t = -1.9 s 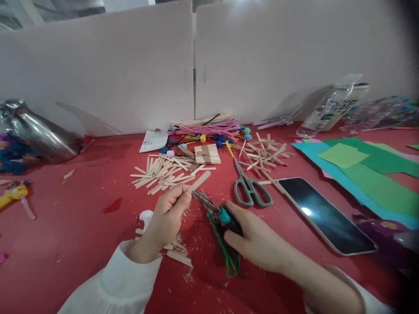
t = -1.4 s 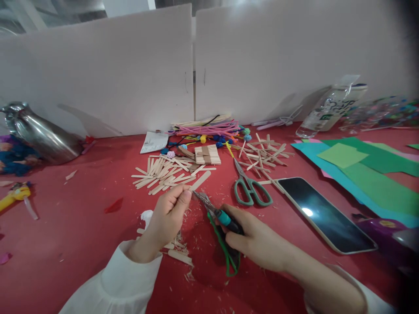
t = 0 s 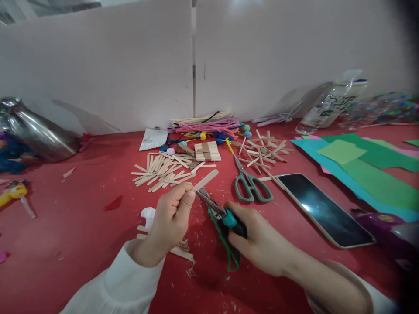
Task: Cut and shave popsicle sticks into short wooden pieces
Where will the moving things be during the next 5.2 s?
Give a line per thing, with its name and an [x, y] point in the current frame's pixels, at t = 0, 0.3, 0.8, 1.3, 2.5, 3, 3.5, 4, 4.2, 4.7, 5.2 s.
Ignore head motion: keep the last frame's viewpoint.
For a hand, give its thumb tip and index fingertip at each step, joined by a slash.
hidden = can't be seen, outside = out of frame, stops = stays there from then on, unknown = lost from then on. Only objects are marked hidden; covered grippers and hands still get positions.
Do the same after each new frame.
left hand: [191, 191]/[190, 208] [193, 189]/[192, 204] [195, 187]/[191, 204] [194, 186]/[190, 201] [192, 186]/[191, 202] [192, 187]/[190, 203] [193, 188]/[190, 204] [193, 189]/[190, 204] [194, 189]/[191, 203] [194, 188]/[192, 202] [194, 188]/[194, 195]
right hand: [234, 234]/[234, 230] [234, 224]/[237, 220] [236, 235]/[233, 231] [233, 229]/[231, 225] [234, 231]/[232, 227] [234, 231]/[232, 227] [235, 233]/[232, 228] [233, 229]/[234, 226] [232, 230]/[235, 228] [232, 233]/[232, 229] [231, 231]/[231, 225]

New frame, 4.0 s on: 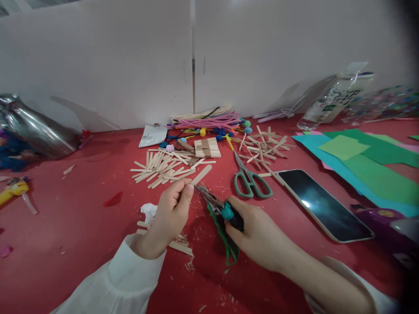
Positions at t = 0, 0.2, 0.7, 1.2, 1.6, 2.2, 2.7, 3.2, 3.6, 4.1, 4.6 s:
left hand: [191, 185]/[188, 200] [192, 185]/[189, 199] [192, 183]/[190, 197] [193, 184]/[193, 191] [193, 184]/[194, 190] [191, 182]/[191, 192] [193, 184]/[192, 192] [191, 184]/[191, 193] [194, 184]/[192, 192] [193, 184]/[192, 193] [192, 186]/[191, 198]

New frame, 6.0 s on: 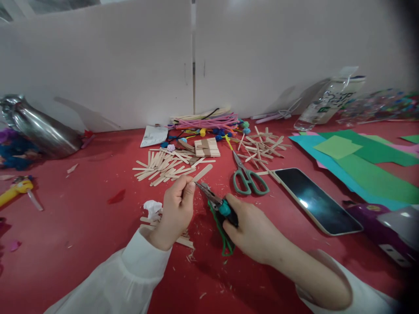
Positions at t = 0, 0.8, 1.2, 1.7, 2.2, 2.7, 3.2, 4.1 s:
right hand: [230, 222]/[231, 217] [233, 219]/[233, 214] [230, 216]/[231, 212] [230, 215]/[228, 211] [230, 216]/[229, 211] [230, 215]/[226, 209] [229, 217]/[229, 213] [229, 218]/[228, 212]

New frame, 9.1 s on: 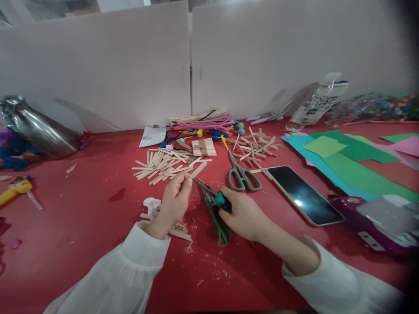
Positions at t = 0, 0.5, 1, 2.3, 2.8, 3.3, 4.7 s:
right hand: [224, 209]/[224, 206] [224, 210]/[223, 207] [224, 209]/[222, 205] [228, 217]/[225, 213] [225, 208]/[223, 204] [225, 210]/[223, 204] [225, 206]/[221, 198]

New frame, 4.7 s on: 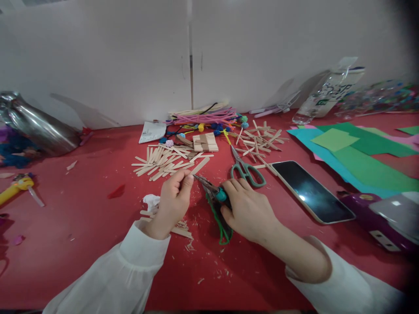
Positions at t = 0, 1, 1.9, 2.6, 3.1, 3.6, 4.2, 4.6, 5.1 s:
black and teal snips with green loop: [221, 196] [217, 194] [213, 192] [216, 193] [218, 196] stops
wooden popsicle stick: [198, 167] [195, 166] [191, 164] stops
right hand: [226, 203]/[222, 195] [221, 200]/[216, 188] [218, 201]/[212, 183] [224, 209]/[219, 193] [229, 215]/[218, 195] [227, 214]/[216, 200] [226, 214]/[215, 202] [227, 215]/[217, 204] [226, 216]/[217, 207]

